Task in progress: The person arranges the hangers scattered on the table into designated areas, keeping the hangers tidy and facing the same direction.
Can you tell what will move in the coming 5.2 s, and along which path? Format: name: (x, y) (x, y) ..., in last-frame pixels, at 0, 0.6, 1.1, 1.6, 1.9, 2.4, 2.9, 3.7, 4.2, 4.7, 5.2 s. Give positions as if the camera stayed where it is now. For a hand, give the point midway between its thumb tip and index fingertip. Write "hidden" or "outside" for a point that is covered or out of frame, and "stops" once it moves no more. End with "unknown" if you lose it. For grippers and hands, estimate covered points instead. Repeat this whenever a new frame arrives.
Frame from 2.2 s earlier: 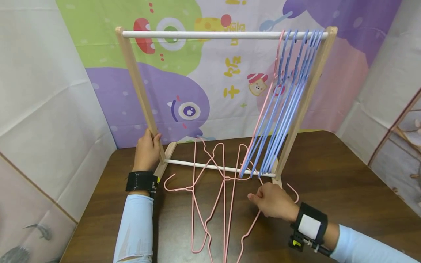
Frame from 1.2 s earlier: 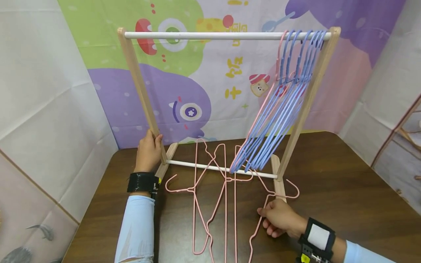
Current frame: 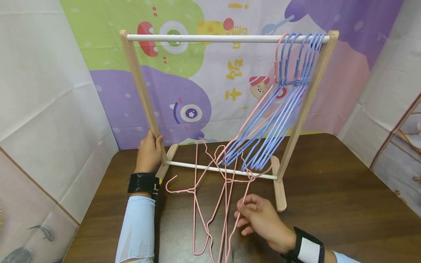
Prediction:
pink clothes hanger: (237, 197) (224, 186) (201, 179) (190, 167) (195, 149) (210, 126) (242, 104) (256, 109) (260, 113) (261, 116) (266, 114)
right hand: (233, 200) (215, 184) (190, 177) (177, 162) (182, 146) (197, 120) (228, 95) (245, 101) (244, 113) (243, 126) (201, 171)

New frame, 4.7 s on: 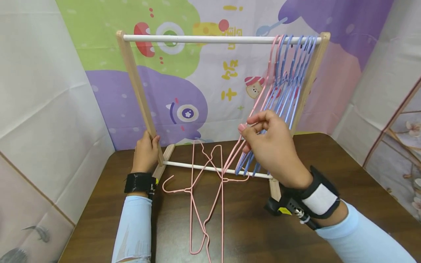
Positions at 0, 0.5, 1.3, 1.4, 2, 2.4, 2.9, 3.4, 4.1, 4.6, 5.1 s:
pink clothes hanger: (209, 195) (209, 195) (209, 195) (209, 195) (205, 192) (207, 190) (206, 187) (192, 184) (184, 169) (209, 141) (232, 119)
right hand: (239, 125) (198, 170) (187, 202) (189, 202) (196, 205) (197, 204) (195, 194) (189, 185) (181, 176) (201, 146) (225, 119)

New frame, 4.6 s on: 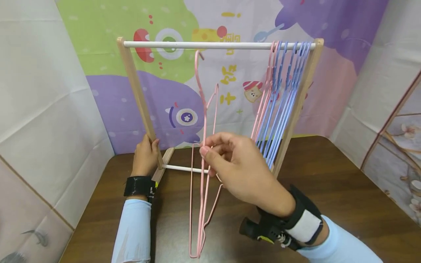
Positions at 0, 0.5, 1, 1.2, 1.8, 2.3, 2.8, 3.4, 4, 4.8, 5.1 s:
pink clothes hanger: (207, 145) (230, 123) (249, 113) (255, 113) (255, 117) stops
right hand: (200, 150) (223, 123) (241, 115) (244, 115) (248, 112) (225, 141) (193, 200) (200, 197) (212, 195) stops

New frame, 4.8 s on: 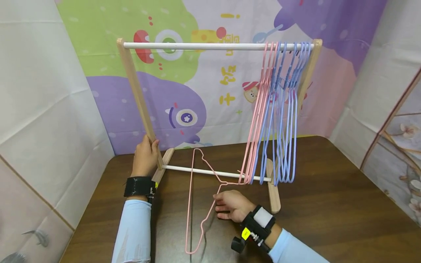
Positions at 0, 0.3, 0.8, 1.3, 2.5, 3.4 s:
pink clothes hanger: (203, 192) (203, 192) (201, 191) (197, 192) (194, 153) hidden
right hand: (211, 194) (210, 193) (201, 189) (189, 187) (188, 155) unknown

